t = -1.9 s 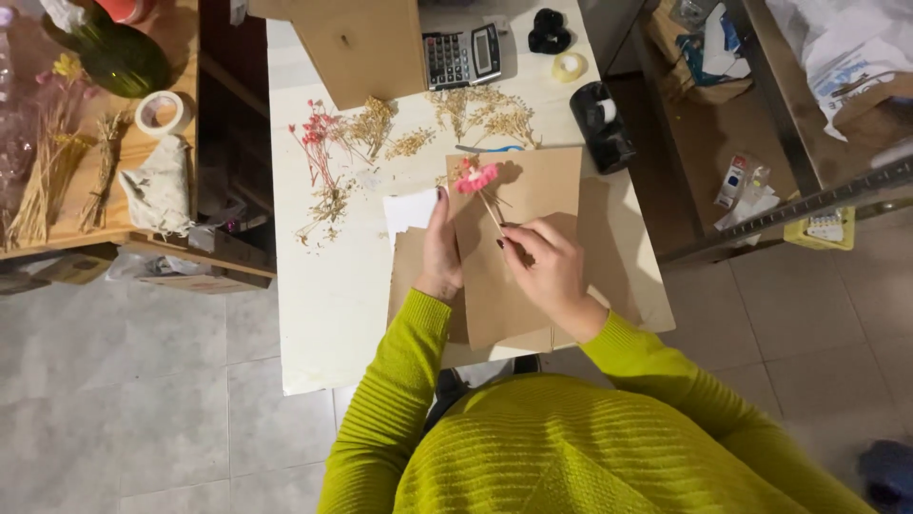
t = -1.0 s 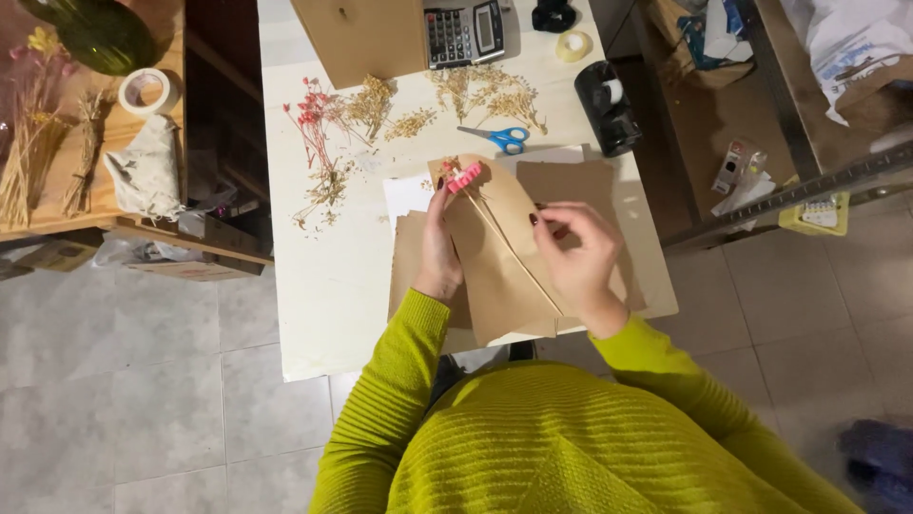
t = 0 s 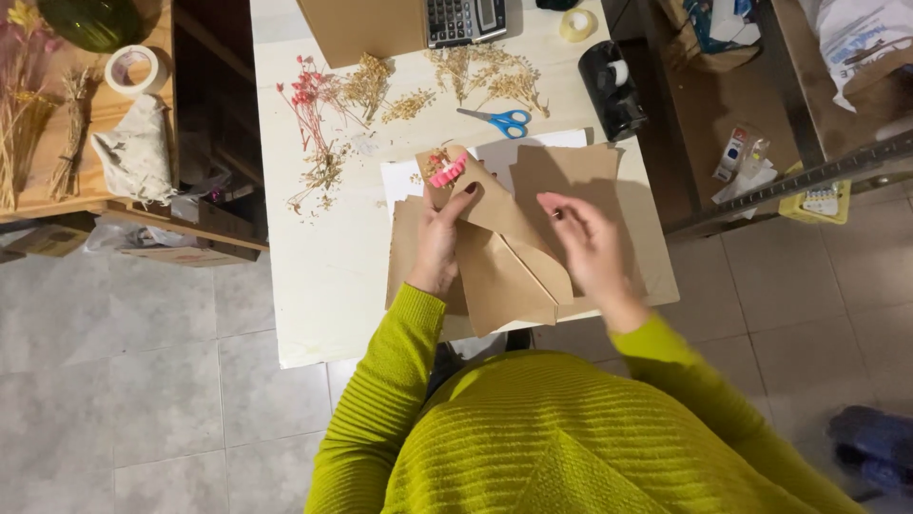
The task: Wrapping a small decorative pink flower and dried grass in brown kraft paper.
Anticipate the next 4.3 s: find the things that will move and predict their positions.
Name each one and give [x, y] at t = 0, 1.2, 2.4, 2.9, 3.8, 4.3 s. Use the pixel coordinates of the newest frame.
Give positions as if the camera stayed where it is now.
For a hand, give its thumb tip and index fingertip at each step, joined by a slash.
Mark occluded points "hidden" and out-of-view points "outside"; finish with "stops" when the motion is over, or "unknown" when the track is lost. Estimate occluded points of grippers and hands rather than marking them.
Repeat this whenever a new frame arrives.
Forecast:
pink flower with dried grass: [448, 174] [439, 172] [426, 226] stops
left hand: [468, 194]/[454, 164] [456, 199]/[458, 177] [426, 294]/[431, 266] [453, 291]/[468, 275] [438, 259]/[429, 202] [417, 223]/[420, 168]
right hand: [556, 221]/[549, 196] [541, 265]/[536, 235] [542, 265]/[538, 230] [552, 327]/[541, 268] [578, 227]/[560, 233] [505, 192]/[505, 186]

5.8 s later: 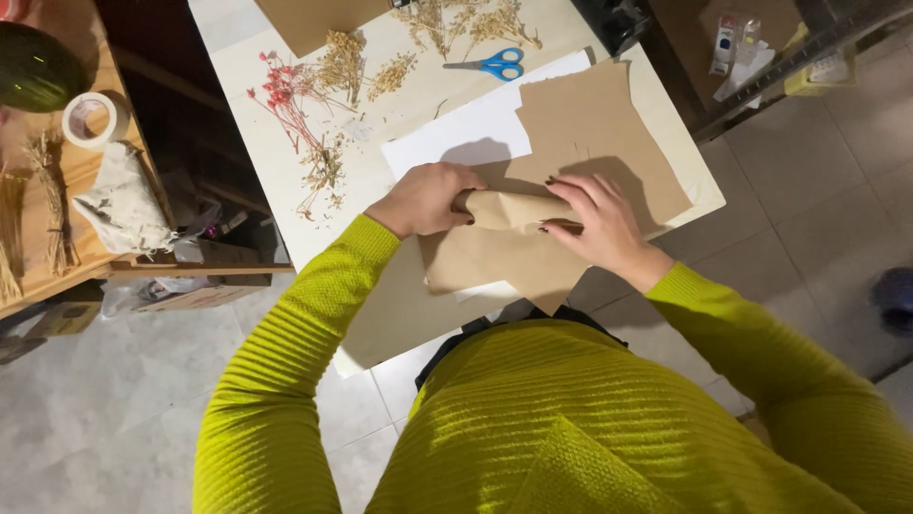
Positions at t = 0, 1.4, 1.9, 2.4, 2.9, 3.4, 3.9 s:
left hand: [463, 223]/[479, 190] [467, 264]/[476, 243] [458, 283]/[473, 265] [456, 227]/[465, 228] [452, 233]/[460, 228] stops
right hand: [546, 226]/[552, 186] [573, 231]/[557, 223] [574, 230]/[559, 220] [576, 234]/[566, 227] [593, 212]/[582, 205] [573, 234]/[584, 203] [602, 230]/[600, 222]

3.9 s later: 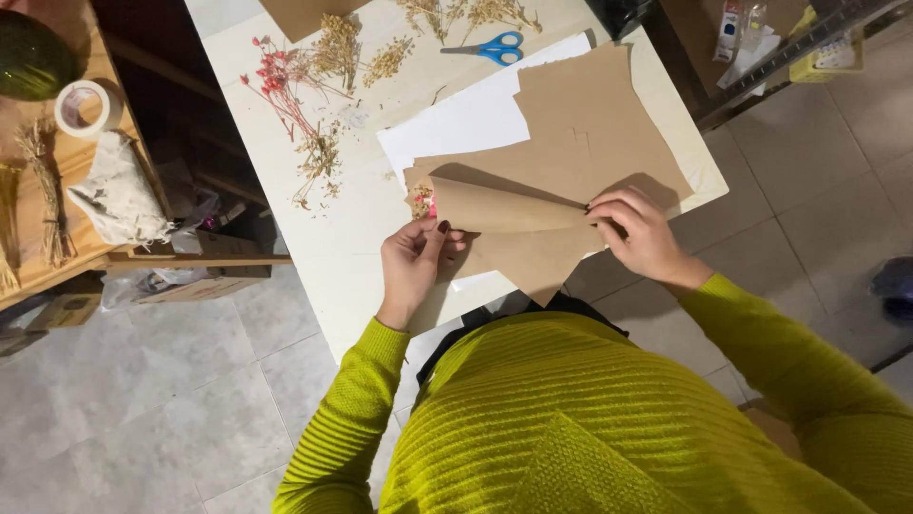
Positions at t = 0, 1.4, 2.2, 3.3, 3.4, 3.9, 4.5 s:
brown kraft wrapping sheet: [511, 226] [491, 237] [484, 234] [487, 239] [486, 239] [497, 235] [488, 230]
left hand: [442, 226]/[450, 222] [437, 227]/[452, 172] [432, 217]/[449, 184] [437, 218]/[460, 188] [441, 209]/[463, 185] [439, 209]/[461, 191] [508, 297]/[520, 270]
right hand: [596, 225]/[594, 217] [475, 225]/[472, 183] [469, 220]/[460, 189] [505, 220]/[492, 188] [505, 221]/[491, 189] [538, 222]/[524, 208] [544, 227]/[513, 221]

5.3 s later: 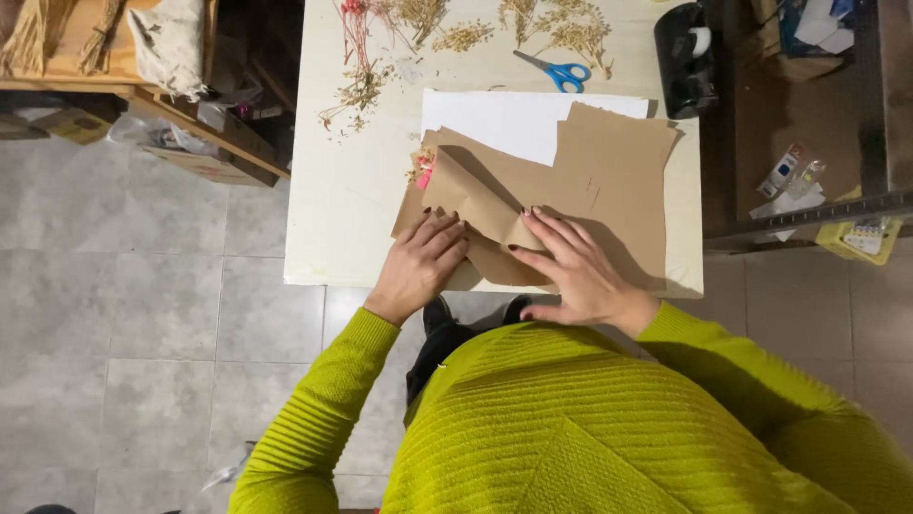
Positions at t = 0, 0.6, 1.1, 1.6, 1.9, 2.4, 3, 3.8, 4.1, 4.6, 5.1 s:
pink flower with dried grass: [425, 171] [432, 171] [429, 173] [413, 173] [403, 171] [400, 166] [392, 160] [434, 72] [451, 68] [474, 76] [527, 191]
brown kraft wrapping sheet: [485, 214] [475, 219] [470, 220] [481, 227] [478, 224] [476, 215] [470, 210] [502, 174] [518, 179] [525, 177] [523, 248]
left hand: [453, 258]/[464, 239] [446, 198]/[430, 201] [430, 206]/[426, 202] [409, 205]/[411, 194] [403, 202]/[403, 192] [404, 197]/[399, 190] [398, 187]/[396, 188] [456, 97]/[448, 19] [466, 107]/[476, 16] [505, 141]/[514, 37] [524, 260]/[583, 138]
right hand: [521, 310]/[513, 248] [518, 275]/[518, 257] [482, 274]/[484, 267] [524, 213]/[536, 219] [523, 209]/[527, 214] [518, 189]/[526, 197] [515, 175]/[519, 171] [568, 184]/[559, 181] [586, 184]/[596, 172] [610, 157]/[597, 148] [569, 208]/[558, 202]

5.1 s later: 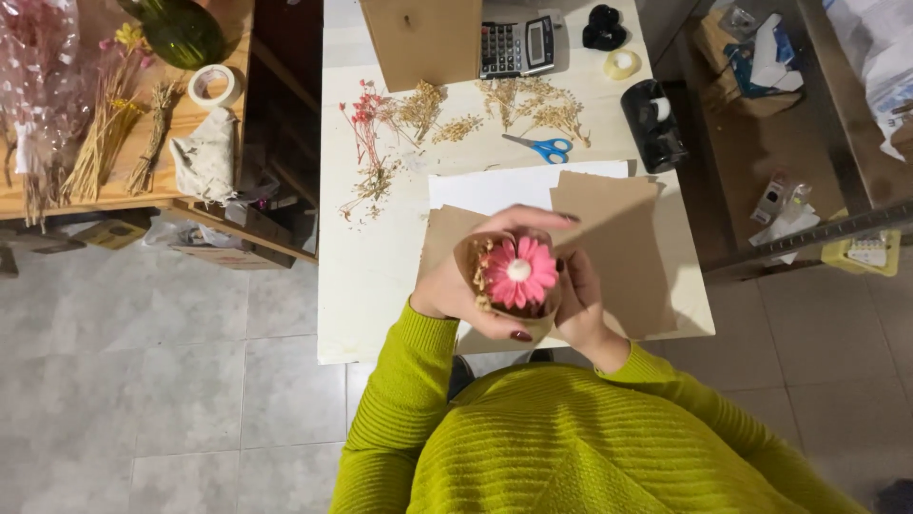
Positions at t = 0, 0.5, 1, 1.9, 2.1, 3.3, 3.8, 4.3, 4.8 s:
pink flower with dried grass: [516, 271] [501, 252] [485, 206] [507, 207] [507, 197] [498, 160] [501, 166] [479, 192] [489, 214]
brown kraft wrapping sheet: [522, 314] [519, 305] [509, 254] [506, 254] [507, 246] [520, 246] [528, 254] [508, 254] [497, 275]
left hand: [522, 332]/[558, 223] [491, 304]/[552, 209] [549, 264]/[530, 220] [542, 257]/[511, 205] [542, 254]/[509, 197] [534, 221]/[507, 178] [522, 219]/[501, 179] [470, 220]/[491, 209] [467, 241]/[474, 216]
right hand: [559, 268]/[548, 264] [543, 276]/[524, 250] [562, 255]/[558, 243] [542, 232]/[547, 211] [547, 216]/[537, 200] [522, 168]/[516, 153] [527, 185]/[515, 147] [539, 229]/[542, 230] [546, 252]/[558, 250]

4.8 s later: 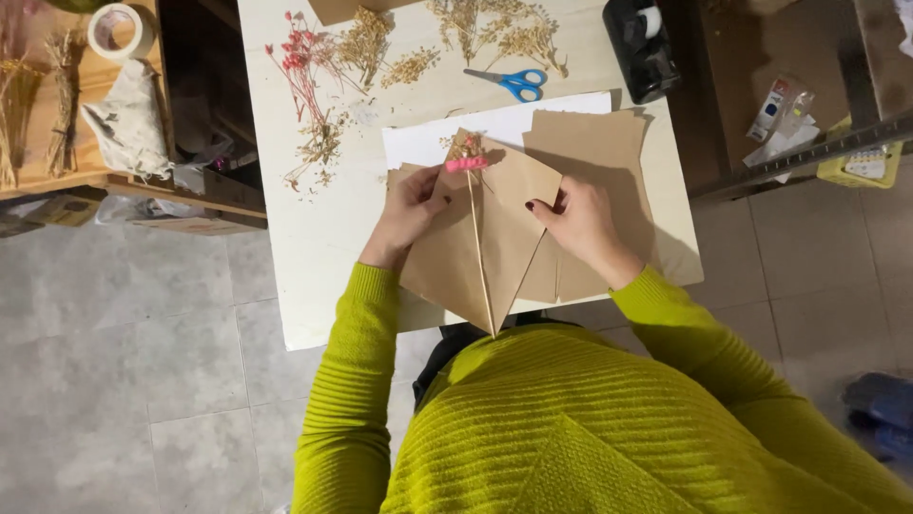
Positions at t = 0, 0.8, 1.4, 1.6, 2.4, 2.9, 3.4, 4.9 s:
pink flower with dried grass: [466, 166] [461, 170] [475, 168] [476, 169] [483, 169] [483, 169] [483, 169] [501, 161]
brown kraft wrapping sheet: [482, 231] [487, 257] [494, 241] stops
blue-handled scissors: [514, 81] [514, 81] [514, 81] [514, 81] [514, 81] [514, 81] [514, 81] [556, 261]
left hand: [443, 200]/[449, 171] [469, 266]/[464, 244] [468, 263]/[462, 243] [468, 263]/[464, 243] [463, 263]/[465, 239] [486, 240]/[495, 217] [669, 176]/[666, 170] [496, 291]/[495, 295]
right hand: [530, 205]/[544, 201] [459, 209]/[478, 207] [466, 204]/[477, 209] [468, 204]/[480, 211] [536, 187]/[541, 193] [712, 114]/[714, 112] [653, 47]/[652, 41] [567, 260]/[578, 271]

